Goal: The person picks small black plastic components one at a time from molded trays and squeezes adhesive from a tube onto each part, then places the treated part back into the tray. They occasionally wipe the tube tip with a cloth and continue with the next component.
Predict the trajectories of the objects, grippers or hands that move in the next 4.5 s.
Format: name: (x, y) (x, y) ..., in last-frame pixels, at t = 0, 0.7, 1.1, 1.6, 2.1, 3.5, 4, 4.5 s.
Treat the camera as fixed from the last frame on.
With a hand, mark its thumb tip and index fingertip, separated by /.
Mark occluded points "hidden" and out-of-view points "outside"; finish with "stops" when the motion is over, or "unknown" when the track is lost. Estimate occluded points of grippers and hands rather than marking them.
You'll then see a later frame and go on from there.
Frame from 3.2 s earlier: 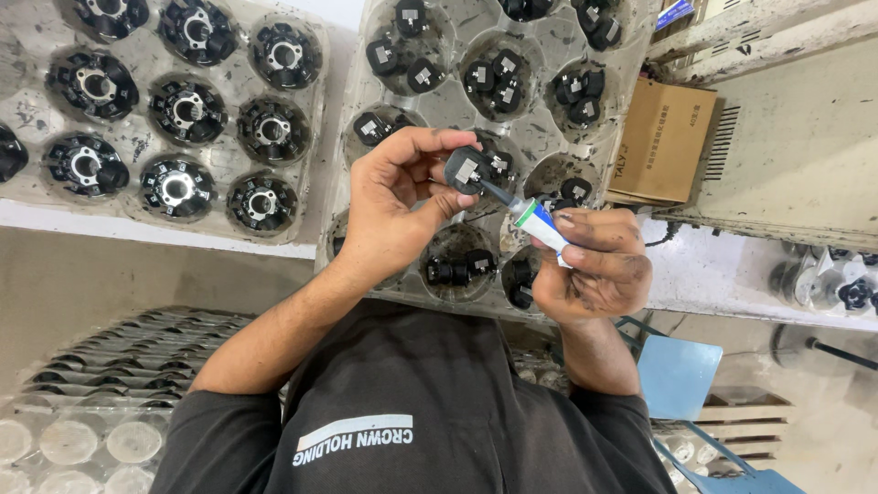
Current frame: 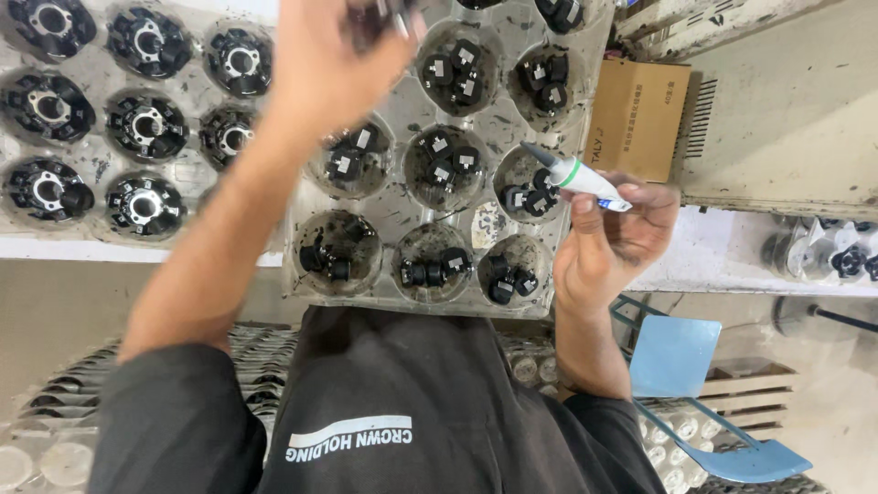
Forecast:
white adhesive tube: (582, 180) (526, 222) (516, 227) (519, 230) (516, 228) (574, 216) (565, 228) (581, 220)
small black plastic component: hidden (434, 180) (435, 181) (436, 179) (452, 188) hidden hidden hidden
right hand: (582, 198)/(631, 194) (524, 233)/(578, 240) (516, 231)/(567, 247) (515, 234)/(566, 249) (513, 232)/(564, 241) (572, 230)/(630, 236) (561, 236)/(610, 245) (576, 231)/(627, 233)

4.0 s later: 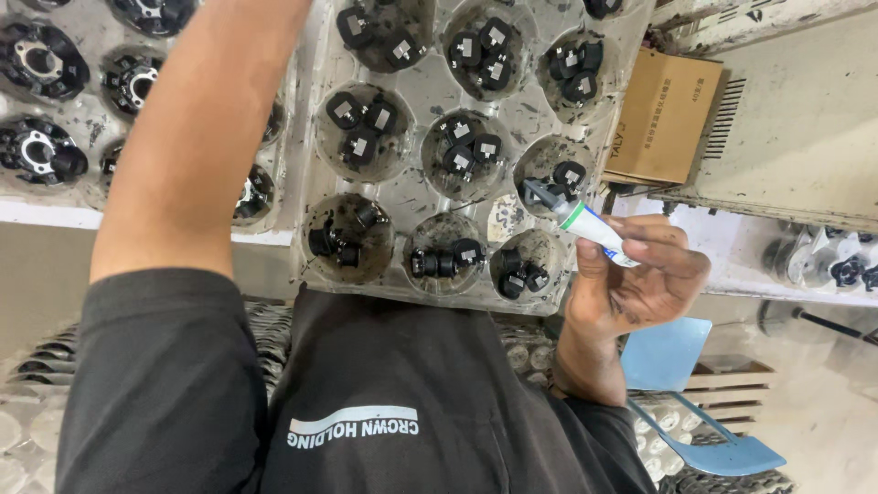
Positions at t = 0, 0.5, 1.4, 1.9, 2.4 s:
white adhesive tube: (590, 228) (608, 220) (542, 245) (530, 257) (539, 263)
right hand: (586, 236)/(636, 249) (603, 232)/(654, 237) (540, 259)/(603, 270) (525, 265)/(583, 281) (527, 271)/(584, 286)

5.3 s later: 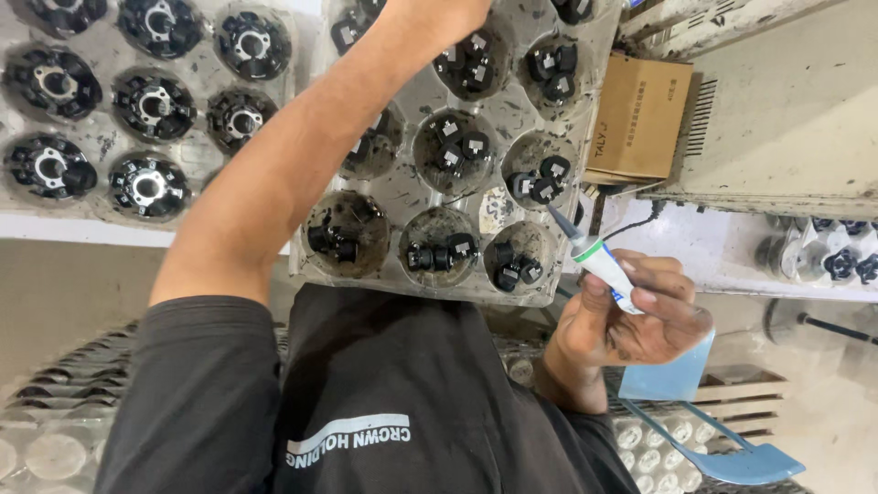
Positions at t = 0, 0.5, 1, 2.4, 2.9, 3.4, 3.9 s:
white adhesive tube: (602, 266) (638, 278) (699, 211) (690, 245) (691, 242) (701, 228) (679, 222)
small black plastic component: hidden hidden hidden (609, 211) (606, 210) (611, 213) (581, 213)
right hand: (596, 271)/(646, 296) (635, 286)/(688, 309) (703, 224)/(747, 225) (682, 246)/(741, 254) (679, 244)/(741, 252) (701, 234)/(760, 236) (682, 234)/(739, 231)

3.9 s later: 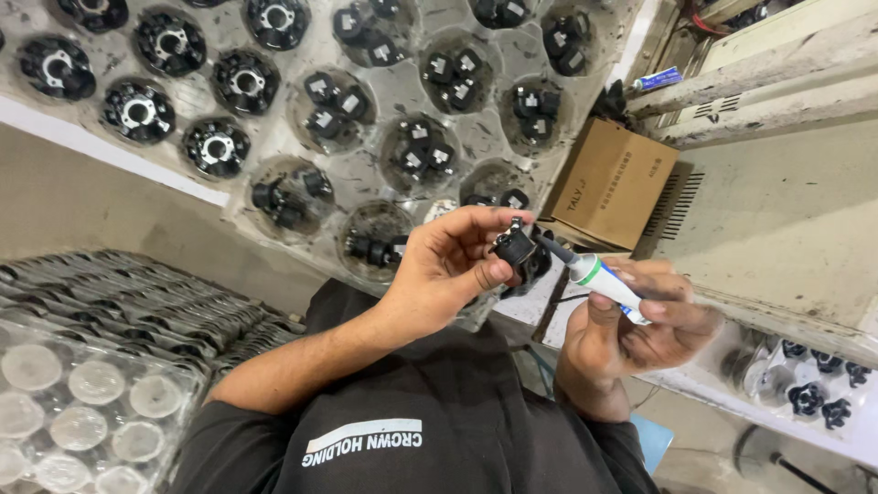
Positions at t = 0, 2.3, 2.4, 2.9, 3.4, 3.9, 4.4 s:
white adhesive tube: (604, 280) (563, 296) (566, 295) (486, 271) (435, 270) (422, 263) (422, 259)
small black plastic component: hidden hidden outside (407, 179) (382, 192) (373, 193) (372, 188)
right hand: (602, 292)/(659, 305) (559, 303)/(596, 330) (558, 303)/(597, 330) (477, 276)/(526, 301) (428, 273)/(471, 300) (423, 266)/(449, 293) (425, 261)/(451, 290)

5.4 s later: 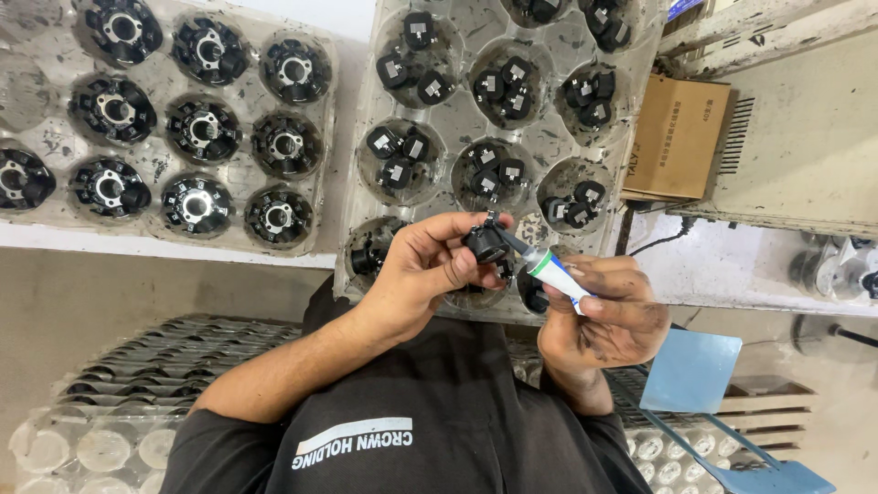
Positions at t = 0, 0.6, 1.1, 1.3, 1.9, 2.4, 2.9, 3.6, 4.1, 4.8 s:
white adhesive tube: (557, 276) (650, 277) (791, 321) (811, 345) (742, 345) (684, 268) (669, 258) (640, 266) (645, 267) (643, 274)
gray wiping cloth: (608, 225) (608, 225) (608, 225) (608, 225) (591, 219) (683, 231) (691, 231) (716, 239) (698, 242) (706, 249)
right hand: (550, 277)/(598, 293) (642, 286)/(690, 301) (798, 326)/(827, 351) (817, 353)/(838, 376) (740, 350)/(765, 368) (682, 277)/(704, 279) (664, 266)/(691, 258) (631, 275)/(627, 268) (627, 281)/(620, 268) (641, 267)/(618, 270)

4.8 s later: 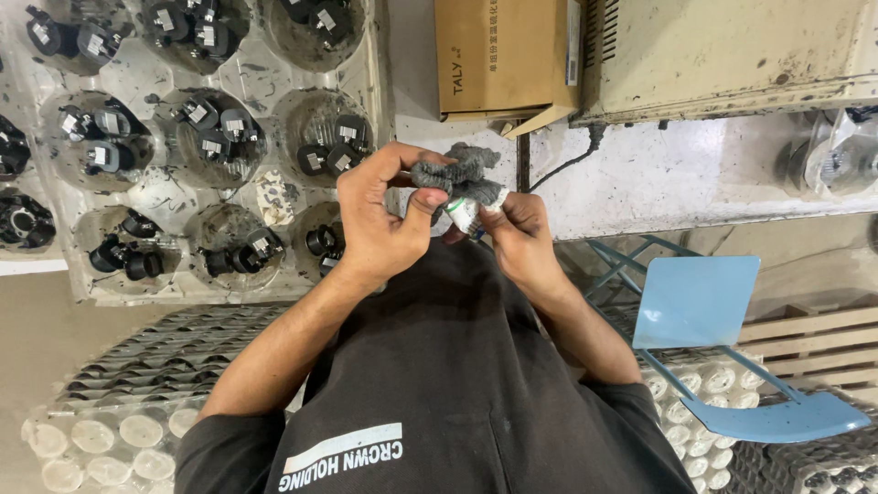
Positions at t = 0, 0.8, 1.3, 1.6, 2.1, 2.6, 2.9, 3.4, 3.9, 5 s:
white adhesive tube: (464, 214) (463, 203) (460, 211) (454, 217) (449, 214) (449, 225) (459, 234) (457, 234) (469, 236) (460, 248)
gray wiping cloth: (461, 174) (450, 169) (437, 170) (431, 173) (427, 173) (430, 178) (442, 190) (445, 183) (459, 202) (452, 220)
left hand: (442, 179)/(436, 163) (437, 176)/(429, 156) (425, 175)/(414, 155) (421, 176)/(414, 157) (414, 174)/(408, 158) (415, 180)/(408, 162) (429, 193)/(420, 172) (412, 179)/(408, 165) (430, 210)/(416, 190) (417, 210)/(418, 184)
right hand: (479, 203)/(457, 212) (459, 218)/(453, 215) (472, 236)/(460, 220) (460, 242)/(450, 233) (454, 235)/(445, 224) (480, 233)/(466, 212) (481, 253)/(459, 256) (491, 269)/(465, 257) (493, 239)/(469, 235) (480, 259)/(498, 240)

